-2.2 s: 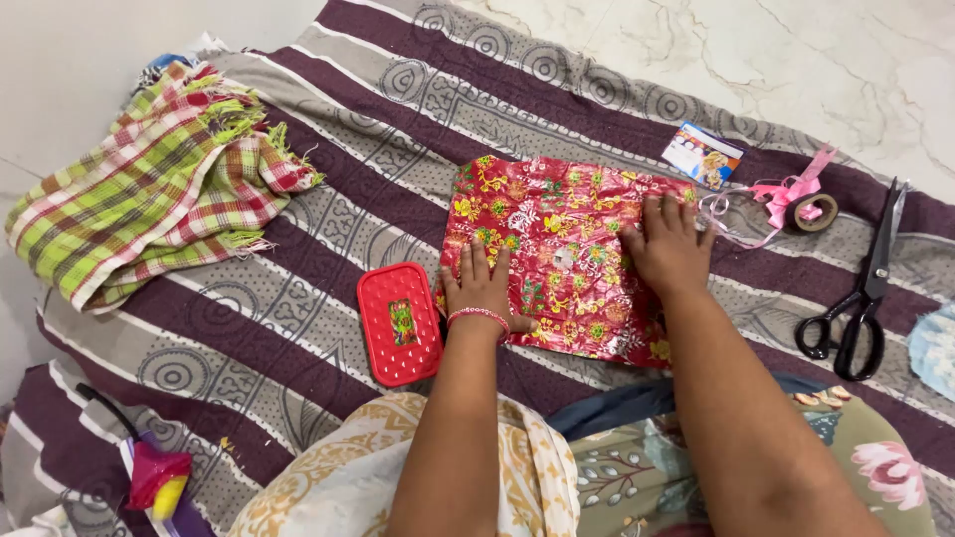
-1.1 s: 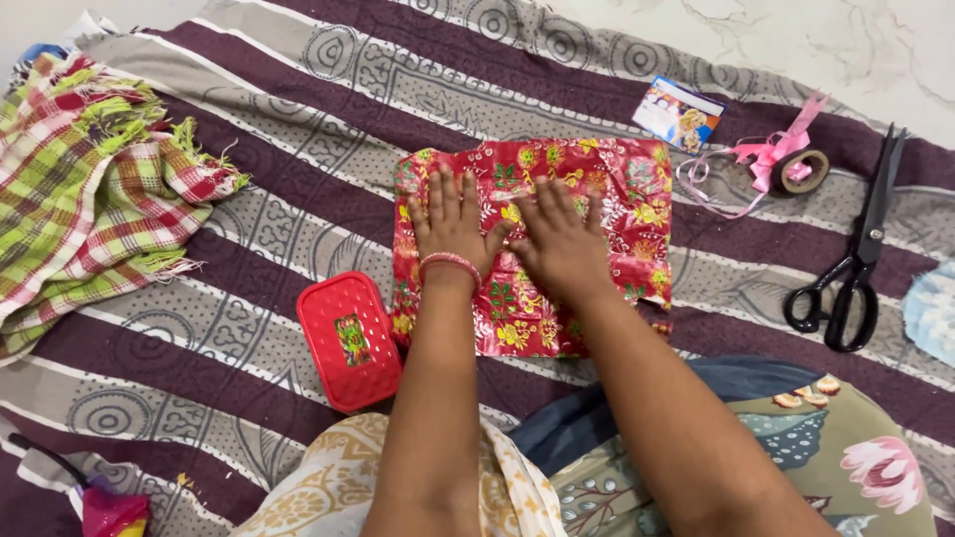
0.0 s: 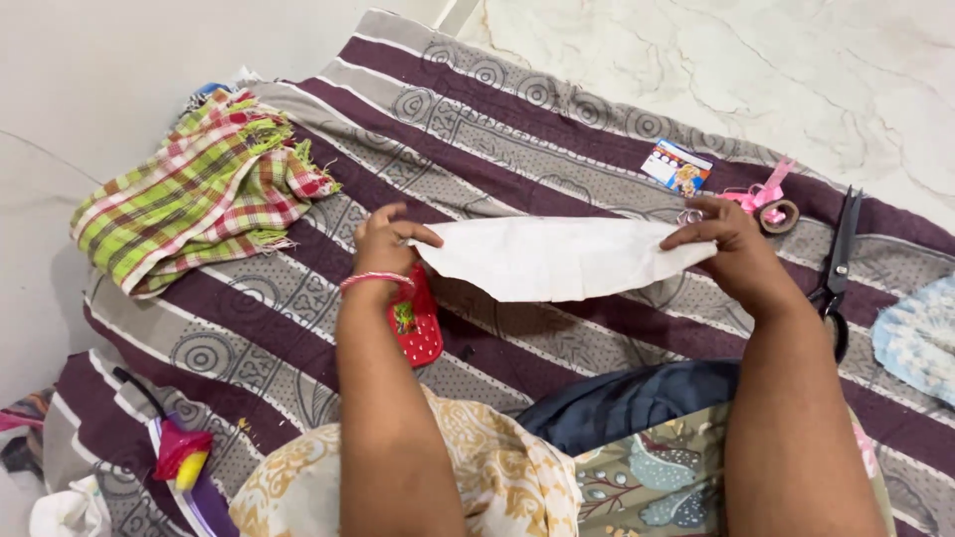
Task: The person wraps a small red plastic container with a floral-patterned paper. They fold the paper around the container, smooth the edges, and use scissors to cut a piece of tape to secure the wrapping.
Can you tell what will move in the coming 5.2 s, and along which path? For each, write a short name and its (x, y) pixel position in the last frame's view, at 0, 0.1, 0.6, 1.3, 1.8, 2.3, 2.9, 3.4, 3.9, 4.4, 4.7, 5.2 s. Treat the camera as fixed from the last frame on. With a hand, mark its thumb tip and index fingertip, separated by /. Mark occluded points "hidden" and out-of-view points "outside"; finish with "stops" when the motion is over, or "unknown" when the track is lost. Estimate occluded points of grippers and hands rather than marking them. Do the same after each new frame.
red floral wrapping paper with white back: (560, 257) (563, 266) (573, 330) (529, 270) (520, 267) (526, 274) (528, 271) stops
small red plastic container: (413, 318) (413, 318) (413, 318) (413, 318) (413, 318) (413, 318) (375, 313) (515, 274) (540, 272) (536, 268) (590, 232) (697, 246)
left hand: (408, 248)/(433, 239) (411, 274)/(442, 269) (454, 256)/(429, 261) (545, 266)/(527, 229) (514, 269)/(465, 243) (509, 269)/(460, 245) (401, 278)/(320, 300) (553, 261)/(480, 238) (521, 268)/(499, 242) (513, 264)/(498, 239) (464, 265)/(440, 251) (523, 278)/(506, 244)
right hand: (684, 259)/(670, 240) (679, 285)/(660, 276) (651, 253)/(662, 266) (565, 235)/(582, 197) (564, 257)/(585, 220) (557, 266)/(585, 224) (594, 234)/(616, 210) (565, 260)/(565, 249) (564, 271)/(565, 237) (560, 268)/(564, 237) (629, 239)/(634, 209) (547, 266)/(547, 239)

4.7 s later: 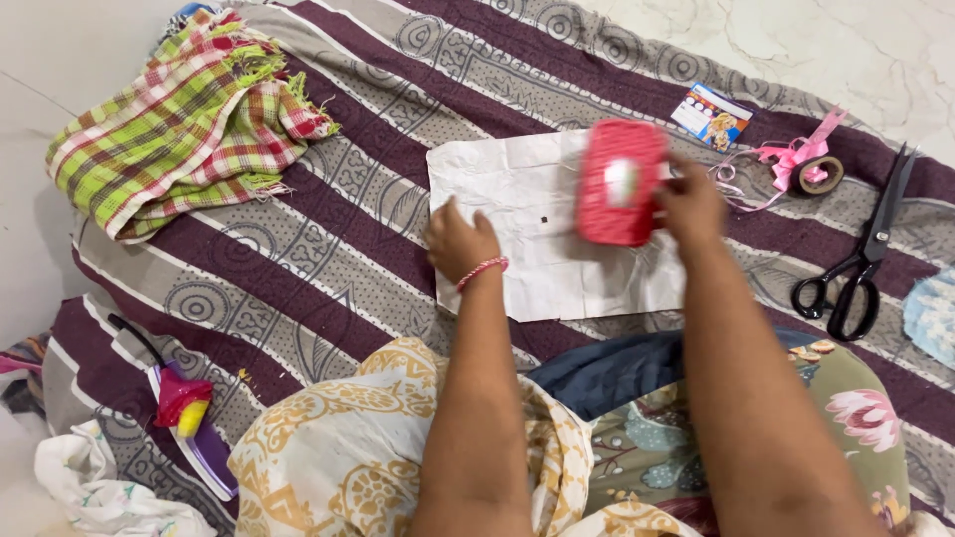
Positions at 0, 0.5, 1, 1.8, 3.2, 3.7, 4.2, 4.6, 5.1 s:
red floral wrapping paper with white back: (555, 225) (557, 222) (545, 218) (549, 222) (591, 218) stops
small red plastic container: (619, 183) (736, 203) (736, 203) (723, 181) (572, 219) (576, 219) (582, 215) (576, 218) (584, 212)
left hand: (480, 217)/(454, 201) (542, 232)/(526, 195) (493, 216)/(457, 191) (453, 228)/(415, 214) (541, 216)/(527, 212) (555, 216)/(542, 215) (561, 247)/(547, 211) (557, 245)/(548, 211) (554, 274)/(533, 254)
right hand: (661, 192)/(669, 159) (569, 220)/(570, 190) (572, 199)/(588, 159) (687, 204)/(782, 130) (568, 243)/(541, 206) (568, 246)/(551, 214) (572, 254)/(558, 205) (578, 225)/(571, 165) (541, 238)/(521, 197)

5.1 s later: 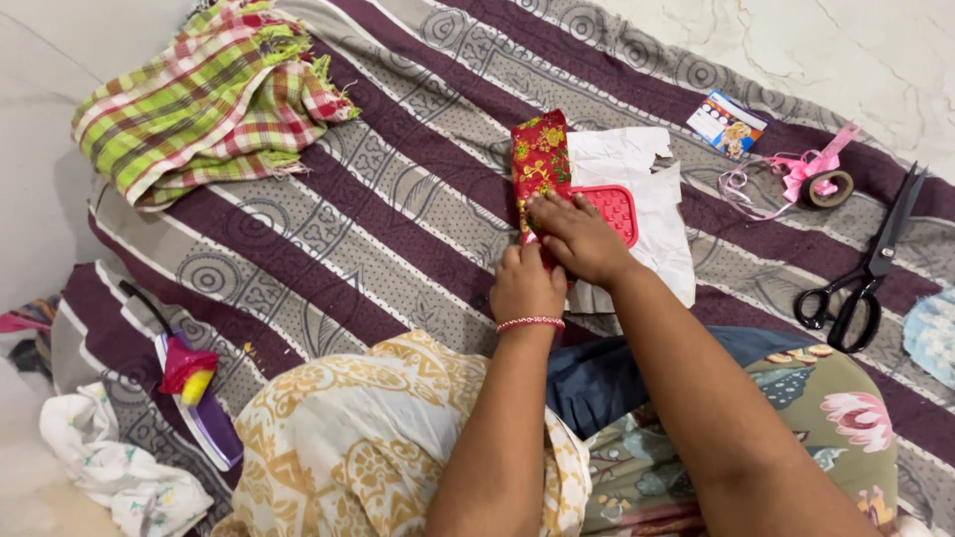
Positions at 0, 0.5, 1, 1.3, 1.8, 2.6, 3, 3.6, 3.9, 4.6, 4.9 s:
red floral wrapping paper with white back: (600, 219) (600, 226) (596, 219) (595, 224) (595, 227) (598, 229) (608, 228) (593, 233) (587, 230) (580, 217) (573, 219)
left hand: (559, 275)/(540, 254) (530, 298)/(529, 299) (527, 239)/(526, 218) (529, 190)/(505, 180) (495, 156)/(473, 149) (500, 165)/(495, 165) (562, 245)/(553, 201) (579, 261)/(557, 208) (586, 259)/(554, 205) (582, 251)/(562, 201) (589, 252)/(566, 200)
right hand: (549, 240)/(533, 200) (556, 250)/(536, 197) (560, 252)/(543, 188) (557, 256)/(547, 187) (557, 263)/(540, 202) (551, 258)/(537, 200) (564, 246)/(571, 194) (657, 256)/(682, 244) (654, 241)/(668, 235) (623, 238)/(628, 227) (610, 239)/(616, 230)

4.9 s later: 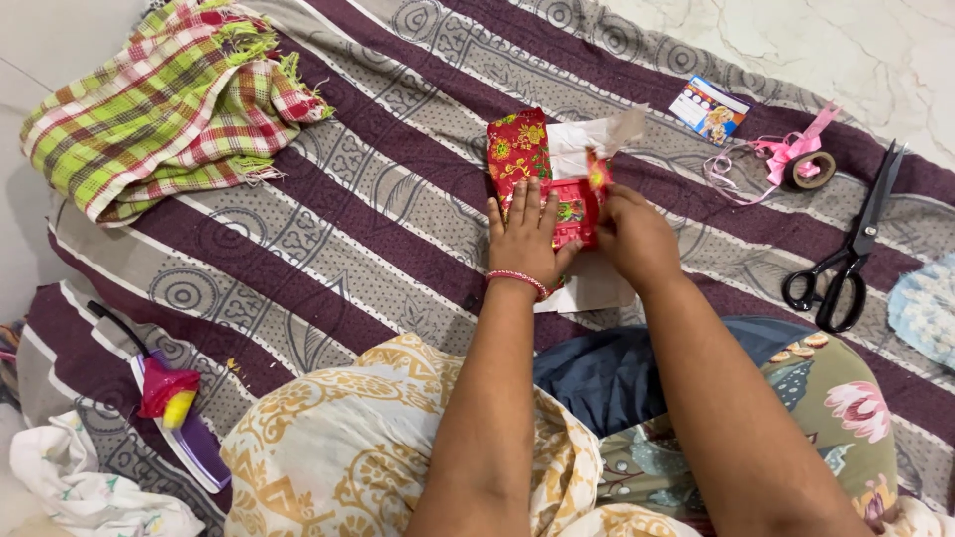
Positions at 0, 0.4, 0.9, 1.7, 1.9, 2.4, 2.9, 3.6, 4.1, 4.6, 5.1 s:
left hand: (579, 243)/(553, 190) (578, 244)/(552, 191) (584, 250)/(596, 209) (595, 234)/(581, 209) (587, 232)/(578, 215) (582, 231)/(589, 218) (542, 224)/(546, 208) (520, 277)/(540, 261) (524, 280)/(525, 272) (524, 241)/(529, 229) (524, 204)/(521, 195)
right hand: (600, 230)/(606, 220) (596, 235)/(599, 229) (599, 245)/(610, 217) (598, 222)/(598, 200) (594, 228)/(593, 200) (621, 251)/(608, 240) (604, 251)/(602, 241) (635, 288)/(617, 274) (631, 282)/(624, 270) (624, 240)/(622, 235) (653, 195)/(645, 198)

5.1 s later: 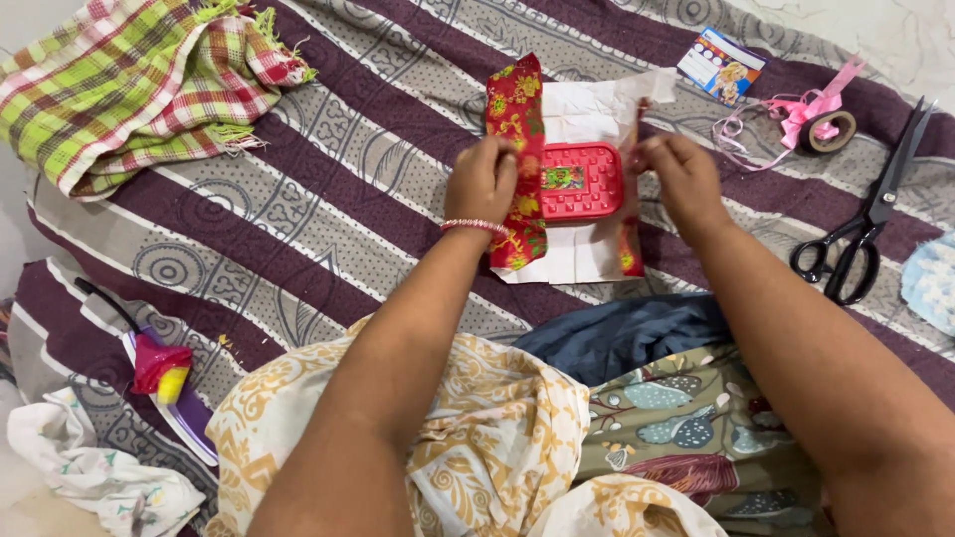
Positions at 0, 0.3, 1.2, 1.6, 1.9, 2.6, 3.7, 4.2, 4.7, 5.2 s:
red floral wrapping paper with white back: (567, 176) (569, 180) (582, 183) (583, 179) (586, 183) (585, 183) (538, 175) (536, 173) (531, 174) (528, 178)
left hand: (508, 163)/(506, 153) (501, 137)/(471, 143) (510, 148)/(492, 134) (510, 153)/(501, 132) (525, 161)/(519, 136) (554, 202)/(548, 156) (539, 195)/(548, 150) (526, 155)/(523, 143) (524, 176)/(485, 166) (521, 174)/(496, 170)
right hand: (647, 148)/(639, 153) (643, 137)/(642, 146) (548, 223)/(576, 156) (553, 242)/(569, 176) (564, 213)/(586, 161) (566, 209)/(576, 159) (545, 191)/(558, 179) (532, 202)/(533, 193) (511, 236)/(509, 207) (489, 320)/(481, 277)

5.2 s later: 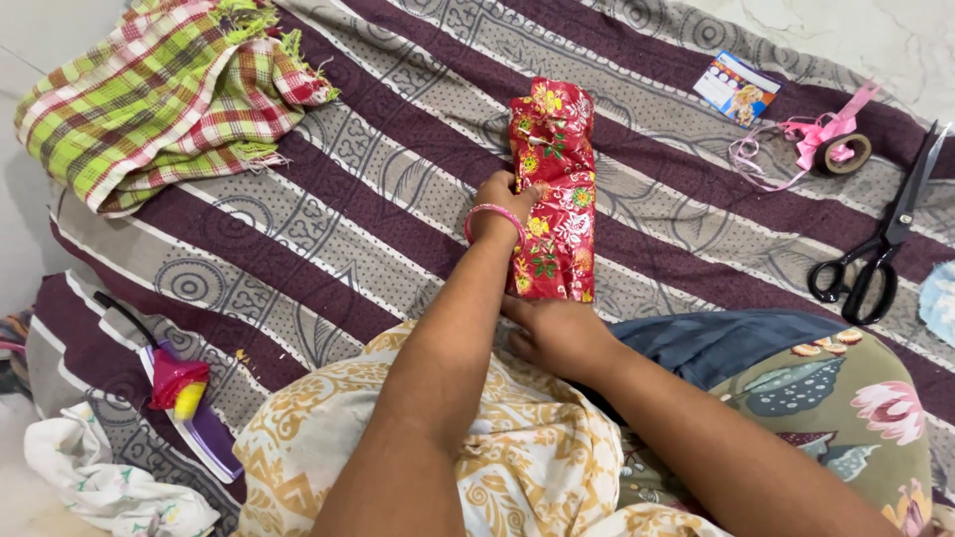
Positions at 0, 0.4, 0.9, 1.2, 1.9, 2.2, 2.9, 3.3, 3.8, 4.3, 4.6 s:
red floral wrapping paper with white back: (552, 191) (556, 186) (549, 195) (554, 190) (559, 182) (541, 180) (519, 189) (515, 186) (514, 205) stops
left hand: (544, 186)/(518, 182) (545, 187)/(522, 182) (540, 192)/(517, 185) (517, 161)/(507, 170) (514, 187)/(496, 177) (483, 189)/(475, 185) (532, 183)/(529, 172) (556, 214)/(535, 185) (557, 231)/(548, 177) (555, 225)/(549, 173) (558, 223)/(551, 170)
right hand: (515, 333)/(506, 290) (600, 191)/(600, 164) (558, 181)/(561, 137) (613, 163)/(622, 143) (580, 221)/(577, 182) (535, 228)/(538, 197) (547, 228)/(535, 208) (616, 117)/(636, 69) (620, 89)/(618, 49) (558, 156)/(566, 133) (569, 165)/(572, 136)

